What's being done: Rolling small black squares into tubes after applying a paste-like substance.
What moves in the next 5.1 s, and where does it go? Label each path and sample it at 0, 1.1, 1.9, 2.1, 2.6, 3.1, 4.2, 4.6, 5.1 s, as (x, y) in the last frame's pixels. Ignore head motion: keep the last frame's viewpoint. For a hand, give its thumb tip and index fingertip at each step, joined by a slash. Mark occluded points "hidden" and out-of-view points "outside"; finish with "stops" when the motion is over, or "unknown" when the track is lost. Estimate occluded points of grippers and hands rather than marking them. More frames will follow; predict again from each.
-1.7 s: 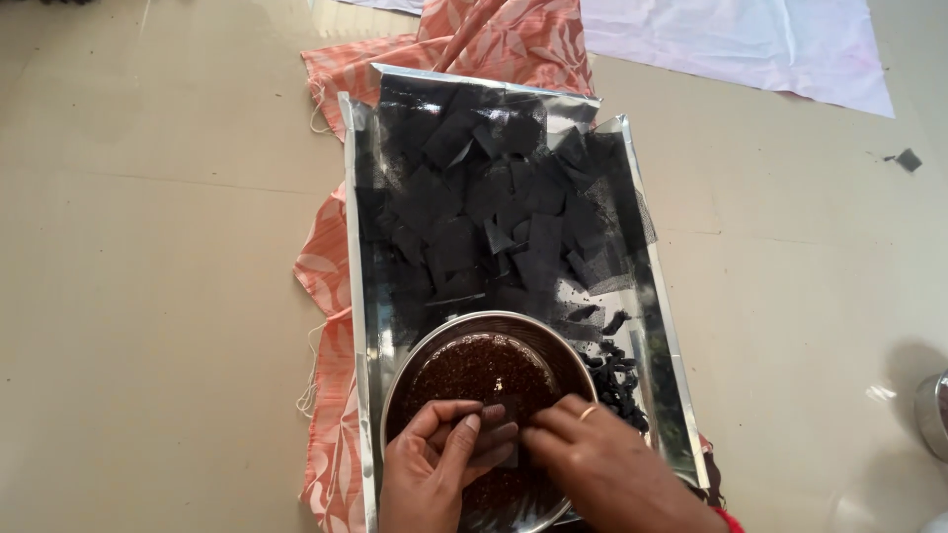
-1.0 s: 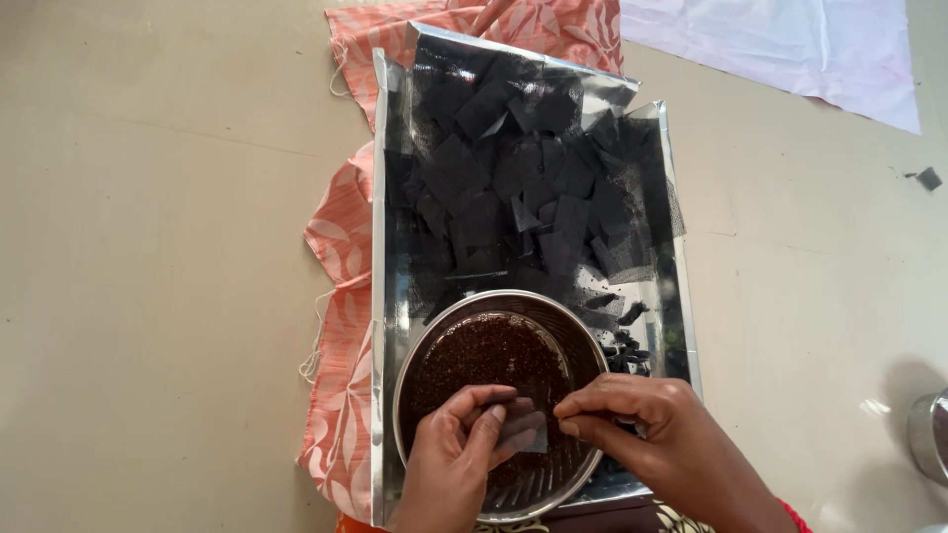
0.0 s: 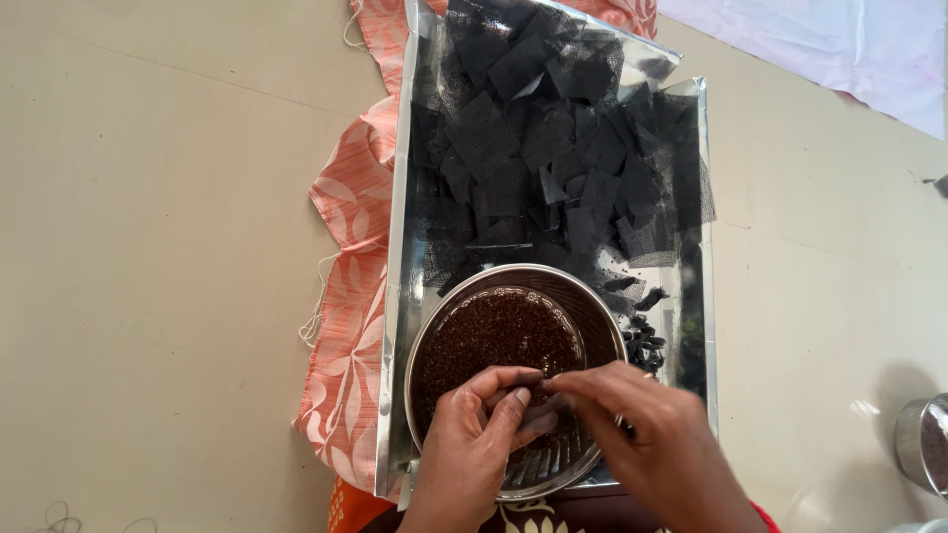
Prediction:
small black fabric square: (535, 410) (546, 402) (548, 396) (555, 389) (559, 379) (565, 370) (565, 374) (575, 381) (579, 412)
left hand: (526, 390)/(545, 377) (521, 385)/(539, 373) (533, 407)/(542, 393) (545, 411)/(550, 390) (551, 391)/(545, 357) (553, 379)/(544, 354) (557, 386)/(558, 372) (558, 388)/(550, 361) (572, 420)/(561, 405)
right hand: (579, 405)/(563, 380) (566, 416)/(552, 390) (570, 410)/(570, 399) (569, 410)/(573, 389) (578, 394)/(567, 375) (582, 373)/(569, 360) (579, 377)/(571, 371) (588, 405)/(576, 351) (589, 417)/(606, 434)

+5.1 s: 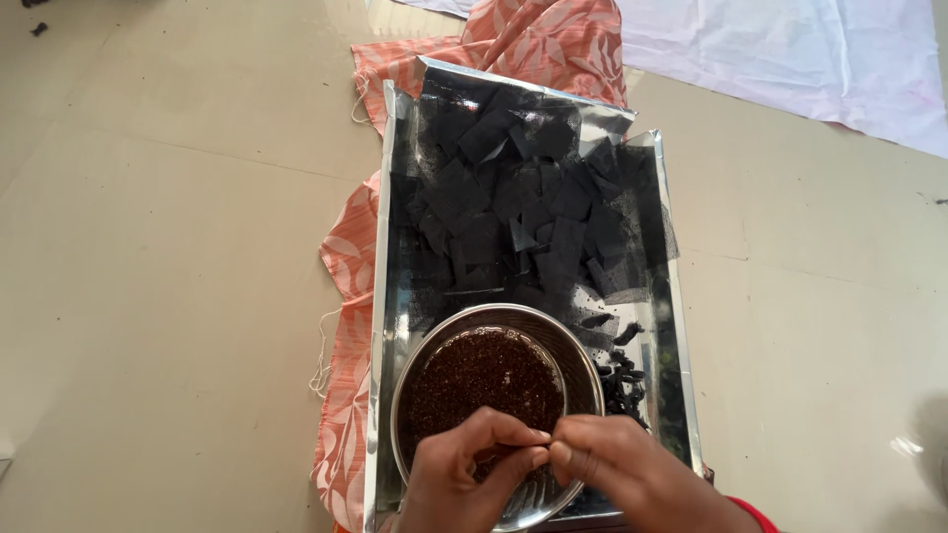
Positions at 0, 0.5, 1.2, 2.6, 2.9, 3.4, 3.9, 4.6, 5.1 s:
small black fabric square: (455, 192) (455, 192) (455, 192) (455, 192) (455, 192) (428, 201) (471, 396) (485, 425) (515, 441)
left hand: (538, 455)/(527, 440) (522, 448)/(506, 428) (512, 455)/(496, 436) (547, 469)/(546, 435) (522, 448)/(525, 422) (510, 441)/(517, 430) (456, 398)/(474, 370) (462, 406)/(483, 393) (495, 418)/(516, 404)
right hand: (558, 452)/(577, 469) (535, 507)/(531, 428) (540, 487)/(521, 431) (588, 467)/(586, 449) (580, 368)/(570, 332) (432, 216)/(431, 178) (501, 411)/(489, 386) (533, 492)/(511, 474) (560, 452)/(550, 436)

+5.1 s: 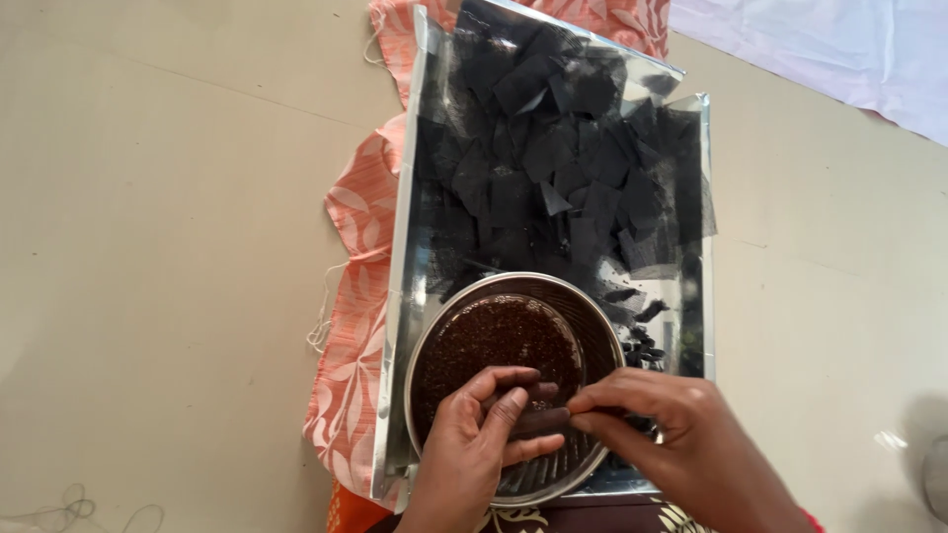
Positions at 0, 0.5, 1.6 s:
small black fabric square: (533, 410) (547, 419) (572, 416)
left hand: (517, 386)/(538, 373) (538, 405)/(558, 391) (547, 399)/(569, 386)
right hand: (585, 427)/(574, 410) (578, 422)/(553, 398) (624, 412)/(605, 382)

